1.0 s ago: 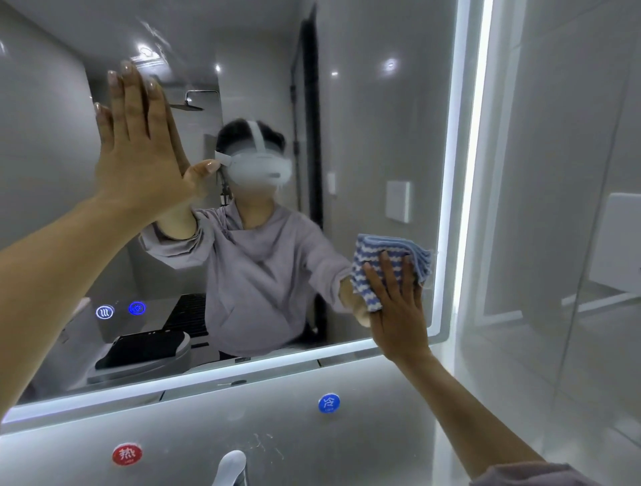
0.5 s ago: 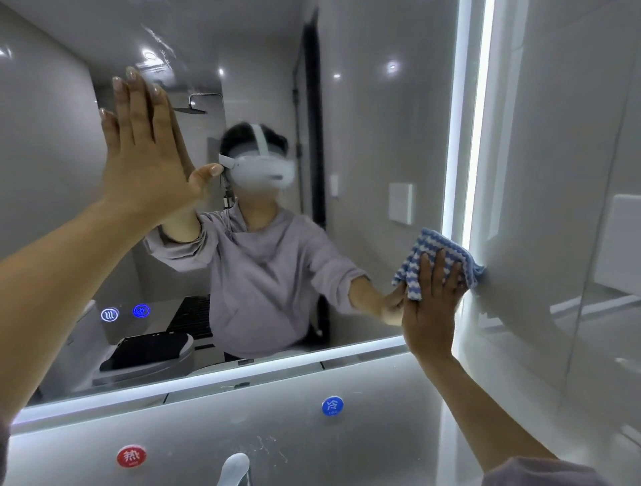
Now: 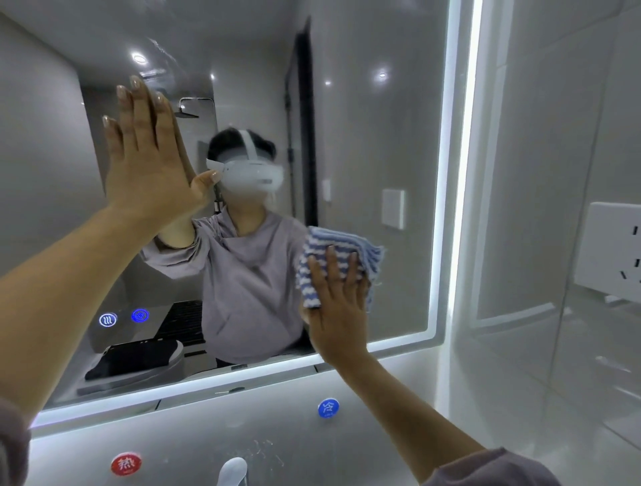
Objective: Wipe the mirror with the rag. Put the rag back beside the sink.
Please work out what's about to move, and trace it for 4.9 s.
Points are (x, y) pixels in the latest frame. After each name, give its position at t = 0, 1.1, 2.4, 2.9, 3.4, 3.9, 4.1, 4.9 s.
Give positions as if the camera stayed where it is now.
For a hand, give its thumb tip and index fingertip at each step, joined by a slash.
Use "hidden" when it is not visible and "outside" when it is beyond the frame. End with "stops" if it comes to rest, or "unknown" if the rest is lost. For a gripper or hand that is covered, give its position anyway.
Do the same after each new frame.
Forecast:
blue and white zigzag rag: (340, 265) (389, 239) (330, 186) (385, 162) (439, 153) (386, 221) (374, 276) outside
left hand: (218, 165)/(155, 88) (222, 168)/(156, 91) (219, 168)/(153, 89) (218, 169)/(153, 91) (219, 168)/(151, 91) (210, 170)/(154, 98) (207, 189)/(159, 136) outside
right hand: (310, 292)/(319, 253) (364, 264)/(370, 230) (301, 221)/(303, 174) (357, 192)/(363, 152) (418, 167)/(435, 135) (397, 205)/(375, 202) (405, 250)/(363, 249) outside

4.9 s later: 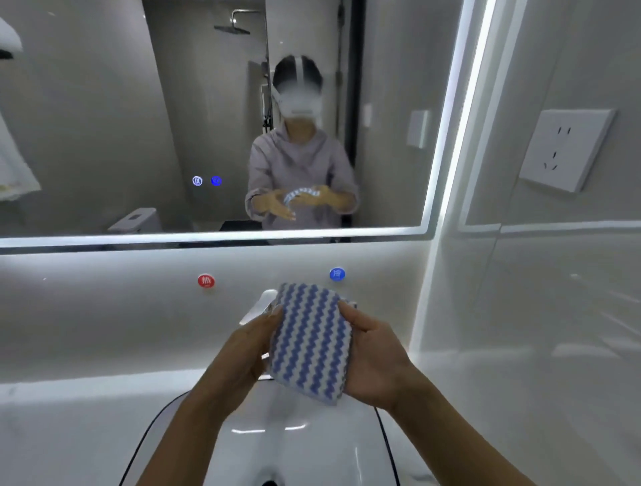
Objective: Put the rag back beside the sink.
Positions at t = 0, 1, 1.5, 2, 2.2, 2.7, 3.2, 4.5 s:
blue and white zigzag rag: (311, 342) (308, 369) (309, 341) (310, 343) (332, 347) (381, 358) (408, 358) (386, 396)
left hand: (289, 309)/(297, 309) (284, 362)/(286, 354) (286, 331)/(287, 326) (285, 325)/(287, 324) (304, 338)/(304, 333) (358, 349)/(357, 347) (392, 352)/(392, 351) (367, 391)/(367, 394)
right hand: (335, 304)/(297, 314) (316, 337)/(313, 341) (346, 307)/(328, 307) (337, 339)/(338, 320) (359, 341)/(360, 321) (402, 349)/(404, 333) (425, 355)/(423, 341) (402, 391)/(401, 384)

